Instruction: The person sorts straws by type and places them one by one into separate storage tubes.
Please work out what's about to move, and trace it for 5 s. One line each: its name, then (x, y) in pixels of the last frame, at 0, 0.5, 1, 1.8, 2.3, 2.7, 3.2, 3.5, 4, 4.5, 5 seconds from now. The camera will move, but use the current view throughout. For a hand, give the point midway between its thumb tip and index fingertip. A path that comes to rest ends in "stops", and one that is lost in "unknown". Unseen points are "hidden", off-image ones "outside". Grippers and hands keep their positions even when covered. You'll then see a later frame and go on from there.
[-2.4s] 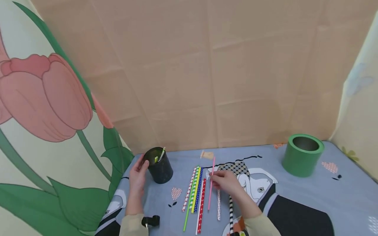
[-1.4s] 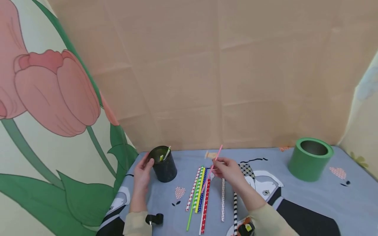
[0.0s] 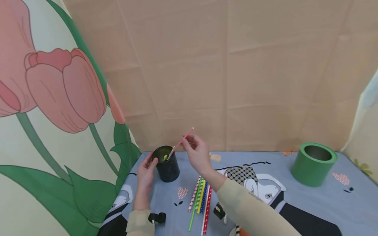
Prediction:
plain pink straw: (180, 142) (171, 153) (160, 158) (160, 158) (160, 158) (160, 158) (160, 158) (160, 158) (160, 158) hidden hidden
right hand: (188, 138) (182, 146) (195, 149) (215, 182) (218, 186) (217, 194) (214, 198) (216, 200) (211, 206) (210, 210) (211, 211)

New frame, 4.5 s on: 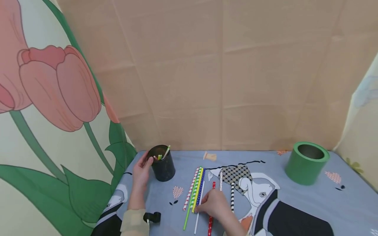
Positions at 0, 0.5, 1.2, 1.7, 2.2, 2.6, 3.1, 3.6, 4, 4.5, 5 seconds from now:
plain white straw: (199, 208) (199, 208) (200, 208) (202, 208) (203, 209) (203, 207) (202, 205) (204, 200) (198, 176) (181, 141) (168, 141)
right hand: (205, 209) (206, 210) (204, 213) (208, 211) (209, 210) (209, 209) (209, 207) (208, 201) (203, 173) (187, 139) (172, 140)

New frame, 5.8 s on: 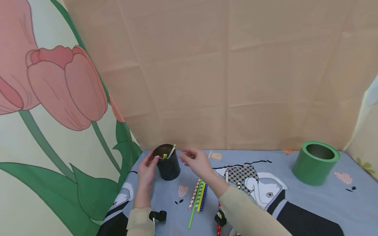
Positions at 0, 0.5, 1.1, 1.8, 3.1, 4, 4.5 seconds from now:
plain green straw: (193, 210) (193, 210) (193, 212) (191, 213) (187, 218) (176, 163) (175, 144)
right hand: (187, 154) (201, 200) (199, 213) (197, 217) (193, 216) (182, 166) (181, 147)

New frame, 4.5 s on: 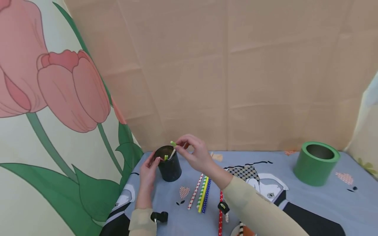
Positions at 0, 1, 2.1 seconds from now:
plain green straw: (176, 145) (175, 148) (160, 158)
right hand: (182, 147) (186, 140) (187, 145)

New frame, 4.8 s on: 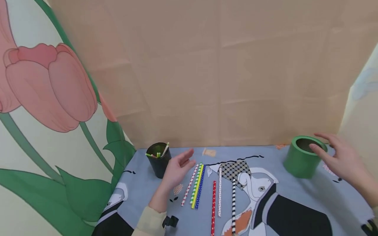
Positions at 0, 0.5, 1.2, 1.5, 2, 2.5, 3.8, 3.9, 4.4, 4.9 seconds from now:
white straw with red pattern: (190, 185) (190, 185) (190, 185) (190, 185) (190, 185) (190, 184) (187, 184) (188, 184) (188, 183) (198, 160)
left hand: (201, 154) (203, 164) (197, 173) (197, 175) (199, 176) (199, 177) (198, 178) (198, 177) (198, 176) (208, 153)
right hand: (321, 140) (332, 139) (322, 142) (325, 143) stops

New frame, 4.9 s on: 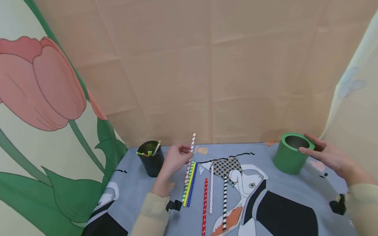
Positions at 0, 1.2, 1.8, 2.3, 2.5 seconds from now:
white straw with red pattern: (190, 158) (273, 130) (283, 133) (291, 144) (291, 144)
left hand: (200, 151) (278, 128) (290, 130) (288, 134) (279, 137)

